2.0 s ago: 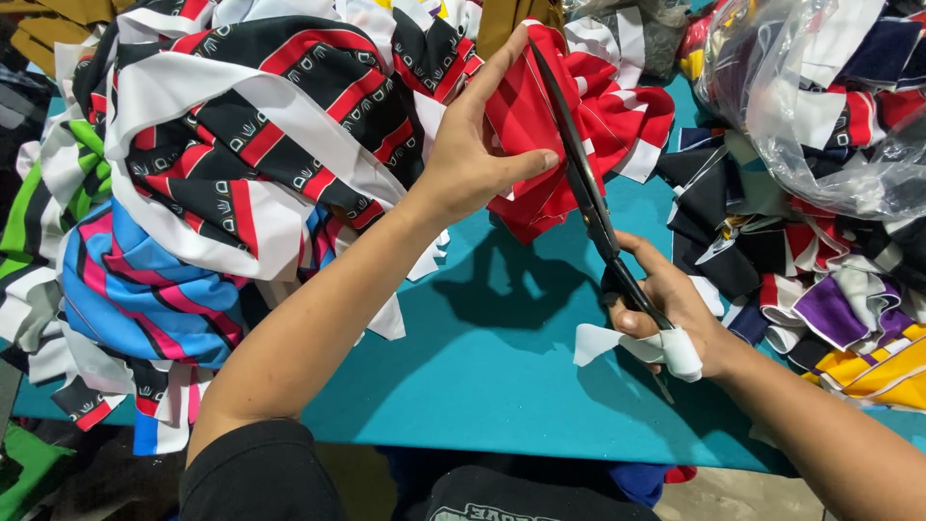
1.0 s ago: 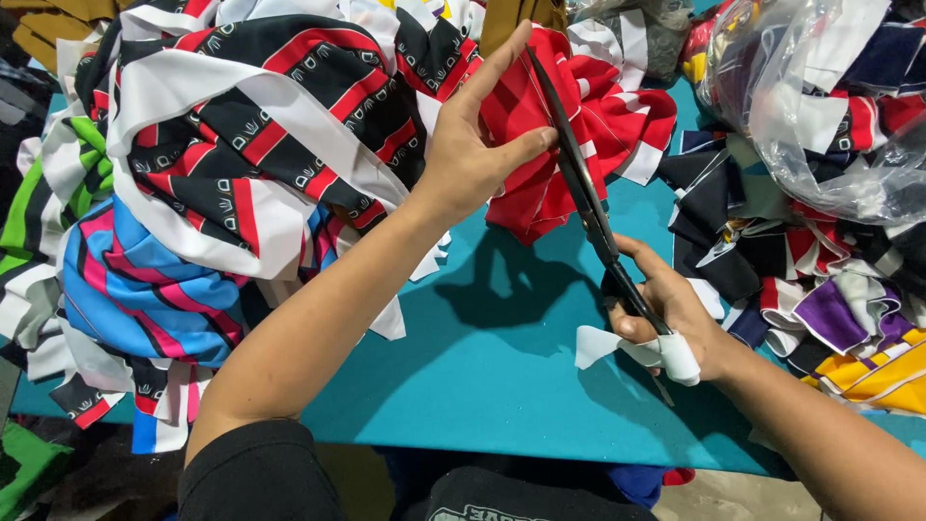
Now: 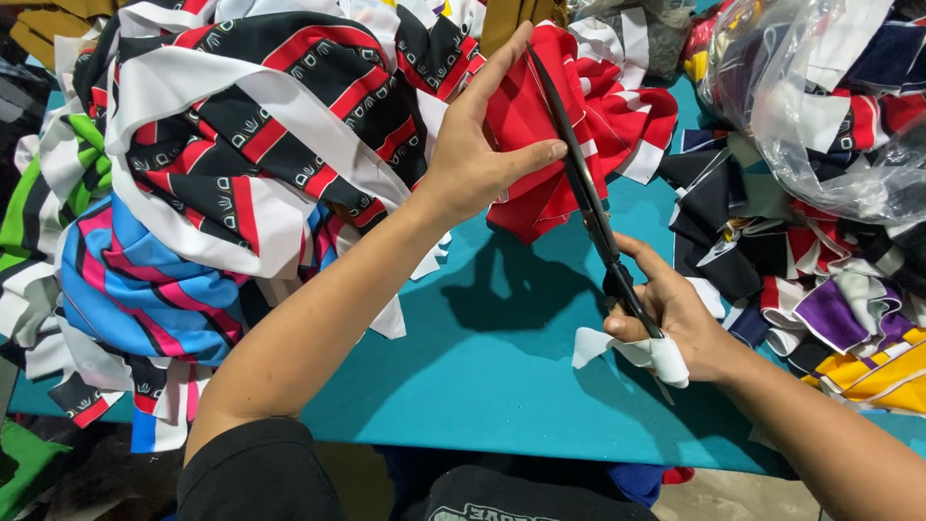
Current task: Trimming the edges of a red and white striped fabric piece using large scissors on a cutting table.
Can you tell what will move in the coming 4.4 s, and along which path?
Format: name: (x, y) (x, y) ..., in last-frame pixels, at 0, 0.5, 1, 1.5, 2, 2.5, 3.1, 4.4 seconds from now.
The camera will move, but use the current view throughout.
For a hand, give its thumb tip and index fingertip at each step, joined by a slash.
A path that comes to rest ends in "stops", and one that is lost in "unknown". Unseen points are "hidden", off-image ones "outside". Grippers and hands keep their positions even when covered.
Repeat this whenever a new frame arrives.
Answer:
left hand: (560, 145)/(524, 34) (528, 113)/(524, 41) (555, 141)/(521, 32) (557, 143)/(522, 33) (536, 113)/(520, 31) (542, 130)/(523, 37) (530, 114)/(521, 37) (547, 145)/(528, 38)

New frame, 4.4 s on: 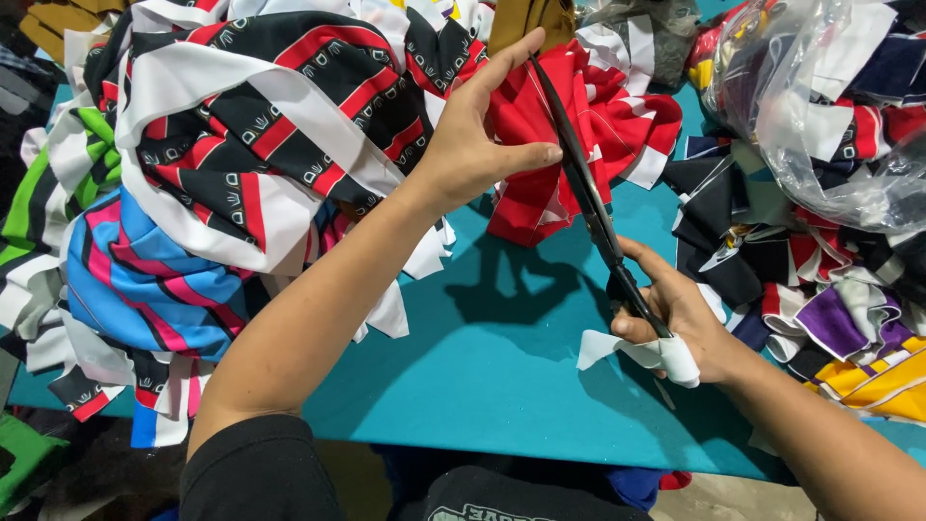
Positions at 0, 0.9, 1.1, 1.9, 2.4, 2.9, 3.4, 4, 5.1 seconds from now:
left hand: (555, 147)/(538, 41) (524, 109)/(526, 42) (533, 118)/(524, 36) (565, 149)/(530, 37) (564, 153)/(531, 37) (558, 132)/(532, 38) (548, 129)/(533, 36) (567, 156)/(534, 36) (568, 169)/(540, 45)

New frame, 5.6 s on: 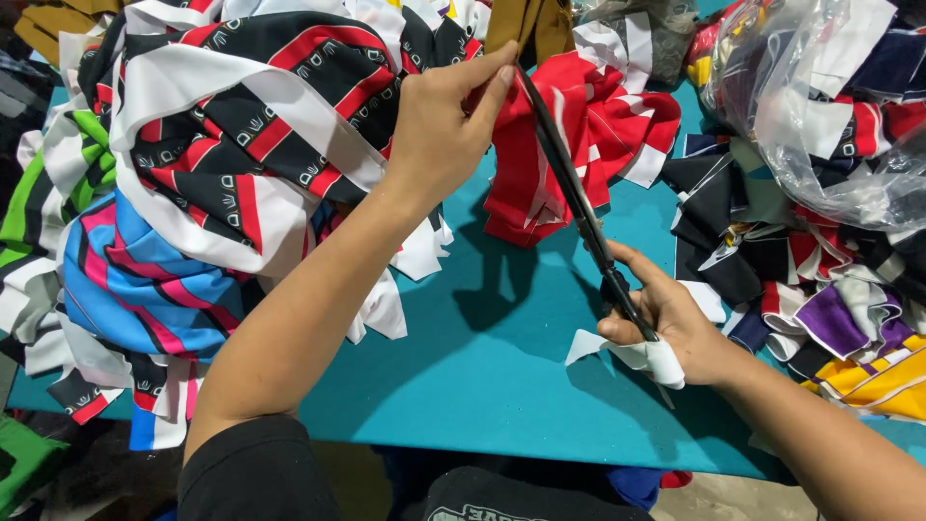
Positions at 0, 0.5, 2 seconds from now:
left hand: (508, 89)/(513, 43) (508, 86)/(523, 42) (553, 148)/(534, 35)

